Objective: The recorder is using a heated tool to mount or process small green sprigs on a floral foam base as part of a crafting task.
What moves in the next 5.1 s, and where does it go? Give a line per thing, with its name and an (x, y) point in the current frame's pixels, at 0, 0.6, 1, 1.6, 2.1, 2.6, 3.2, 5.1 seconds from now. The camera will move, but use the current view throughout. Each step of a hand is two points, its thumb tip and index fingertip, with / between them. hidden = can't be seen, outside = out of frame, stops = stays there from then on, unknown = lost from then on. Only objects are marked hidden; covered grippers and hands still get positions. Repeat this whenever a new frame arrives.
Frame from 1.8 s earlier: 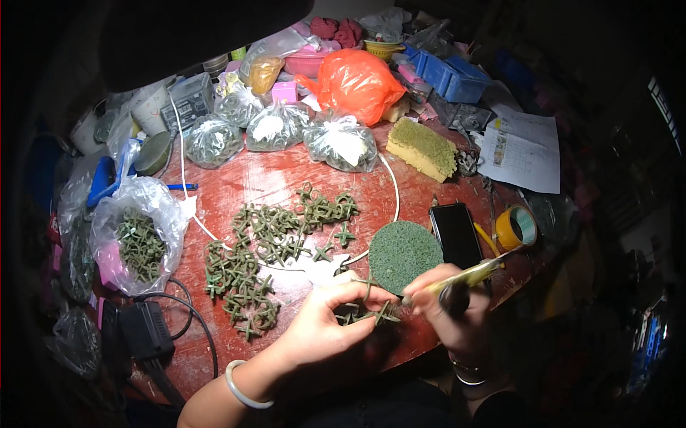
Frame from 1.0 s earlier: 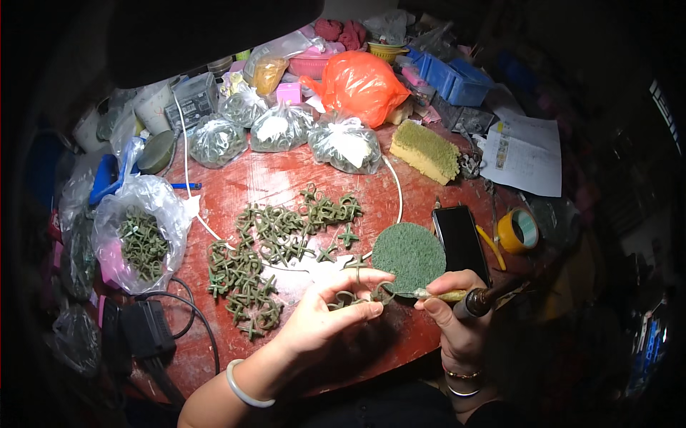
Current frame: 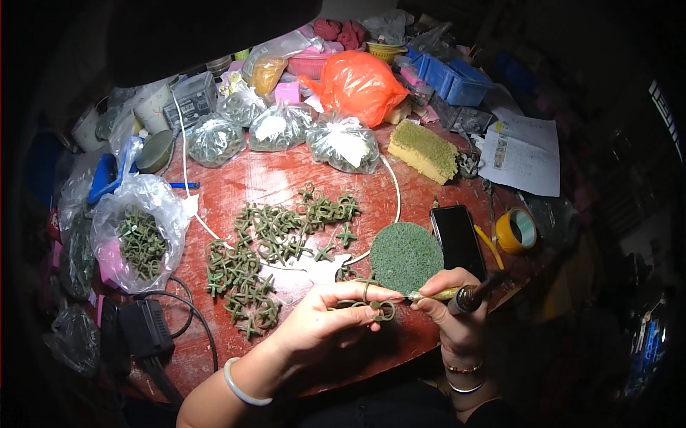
soldering iron with dark handle: (469, 297) (469, 305) (442, 324) (428, 335) (437, 329) (424, 309) (419, 288) (471, 309)
yellow double-ended carving tool: (452, 293) (453, 297) (442, 310) (434, 315) (438, 311) (449, 288) (442, 288) (464, 292)
olive green wax ring with cross: (384, 310) (374, 300) (365, 290) (362, 289) (366, 290) (376, 299) (381, 302) (380, 294)
left hand: (374, 317)/(389, 297) (364, 305)/(380, 290) (358, 295)/(371, 277) (353, 296)/(366, 280) (358, 296)/(370, 279) (361, 298)/(374, 285) (362, 298)/(384, 284) (381, 310)/(378, 287)
right hand: (415, 305)/(426, 291) (417, 304)/(424, 290) (401, 315)/(406, 300) (389, 315)/(396, 300) (394, 318)/(399, 302) (396, 295)/(406, 283) (398, 287)/(402, 269) (419, 290)/(424, 283)

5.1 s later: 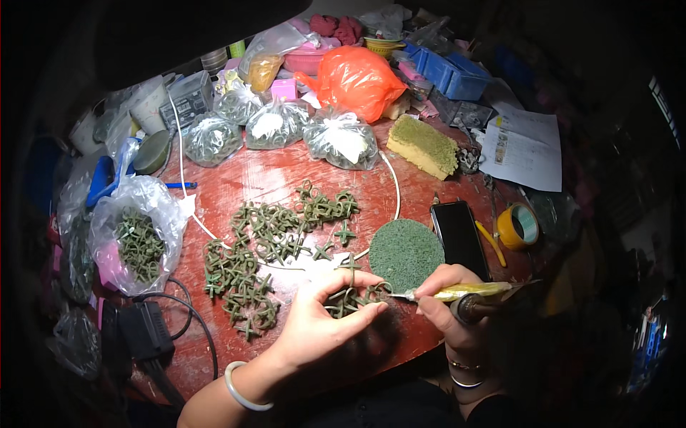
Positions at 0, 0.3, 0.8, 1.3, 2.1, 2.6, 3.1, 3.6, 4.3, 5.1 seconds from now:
soldering iron with dark handle: (472, 307) (413, 296) (438, 290) (484, 320) (473, 305) (475, 295) (470, 307) (449, 328) (373, 222) (378, 276)
yellow double-ended carving tool: (464, 290) (443, 293) (451, 286) (473, 305) (462, 295) (460, 290) (462, 295) (455, 310) (414, 230) (430, 283)
olive green wax ring with cross: (378, 293) (375, 300) (385, 306) (387, 302) (379, 302) (386, 304) (383, 298) (374, 291) (367, 307) hidden
green wax ring with teal cross: (344, 233) (344, 233) (344, 233) (344, 233) (344, 233) (344, 233) (344, 233) (344, 233) (344, 233) (362, 266)
left hand: (379, 309)/(376, 286) (380, 312)/(378, 287) (379, 304)/(393, 297) (380, 316)/(384, 288) (378, 316)/(378, 291) (380, 317)/(384, 289) (380, 311)/(383, 280) (371, 300)/(373, 285) (380, 318)/(380, 305) (376, 295)/(374, 273)
right hand: (418, 289)/(423, 281) (399, 295)/(405, 277) (399, 295)/(406, 278) (424, 313)/(429, 296) (424, 303)/(424, 292) (429, 288)/(431, 274) (416, 304)/(420, 294) (410, 300)/(419, 284) (389, 239)/(384, 221) (382, 288)/(388, 266)

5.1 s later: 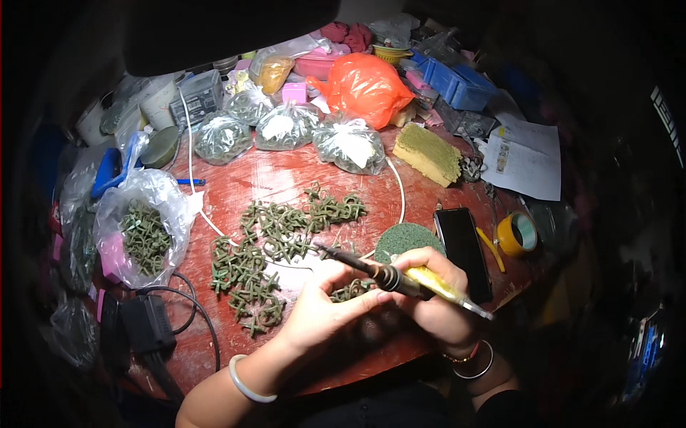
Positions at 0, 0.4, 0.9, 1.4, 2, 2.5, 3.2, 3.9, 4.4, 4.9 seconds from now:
soldering iron with dark handle: (386, 277) (483, 301) (429, 292) (451, 269) (476, 262) (432, 306) (426, 307) (431, 308) (453, 289) (454, 288)
yellow double-ended carving tool: (435, 285) (465, 288) (464, 276) (465, 264) (460, 272) (462, 324) (459, 326) (462, 327) (484, 315) (486, 315)
green wax ring with teal cross: (370, 267) (378, 283) (380, 297) (385, 302) (377, 287) (372, 285) (372, 290) (373, 290) (389, 300) (382, 300)
left hand: (384, 295)/(381, 274) (381, 294)/(388, 270) (366, 290)/(389, 290) (371, 298)/(396, 304) (363, 285)/(385, 290) (355, 281)/(361, 284) (354, 289)/(366, 288) (354, 290)/(367, 290) (378, 300)/(379, 295) (374, 308)/(378, 289)
right hand: (389, 289)/(397, 267) (430, 295)/(432, 273) (408, 286)/(411, 279) (416, 287)/(418, 285) (432, 278)/(430, 275) (434, 321)/(447, 304) (431, 321)/(444, 306) (434, 322)/(448, 308) (469, 305)/(477, 296) (470, 303)/(478, 296)

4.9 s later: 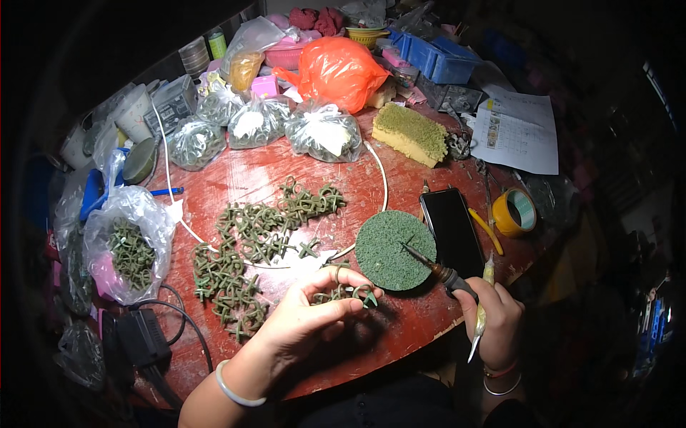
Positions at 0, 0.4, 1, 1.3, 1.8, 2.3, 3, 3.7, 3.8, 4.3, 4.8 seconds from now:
soldering iron with dark handle: (447, 276) (438, 302) (424, 306) (418, 308) (448, 274) (449, 271) (417, 306) (417, 307) (418, 306) (429, 298) (445, 278)
yellow double-ended carving tool: (483, 304) (472, 315) (460, 321) (454, 323) (481, 302) (482, 301) (455, 322) (454, 322) (455, 322) (463, 315) (480, 308)
right hand: (466, 292)/(474, 284) (444, 313)/(459, 301) unknown

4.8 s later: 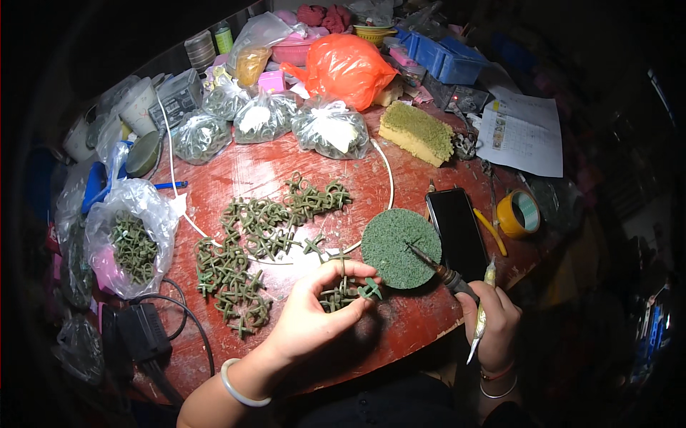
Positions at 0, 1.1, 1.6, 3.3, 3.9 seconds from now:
soldering iron with dark handle: (449, 278) (424, 305) (450, 280) (423, 307) (427, 306)
yellow double-ended carving tool: (483, 308) (459, 323) (483, 310) (462, 323) (463, 322)
right hand: (463, 295)/(474, 285) (431, 319)/(443, 308) (462, 298)/(473, 288) (432, 319)/(445, 307) (432, 319)/(445, 306)

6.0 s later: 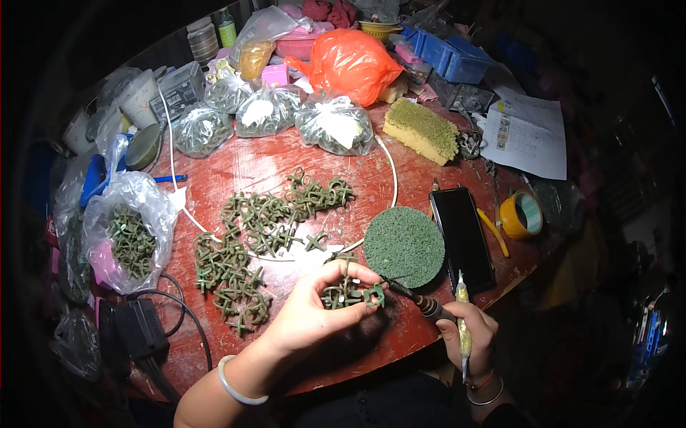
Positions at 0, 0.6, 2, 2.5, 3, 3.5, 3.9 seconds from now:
soldering iron with dark handle: (427, 306) (445, 285) (429, 308) (432, 307) (429, 307) (434, 307) (445, 287)
yellow double-ended carving tool: (463, 325) (478, 315) (466, 324) (467, 324) (465, 324) (469, 323) (479, 316)
right hand: (435, 319)/(448, 310) (455, 303)/(469, 294) (435, 321)/(449, 308) (435, 321)/(449, 309) (435, 322)/(450, 308) (438, 321)/(451, 309) (456, 305)/(469, 296)

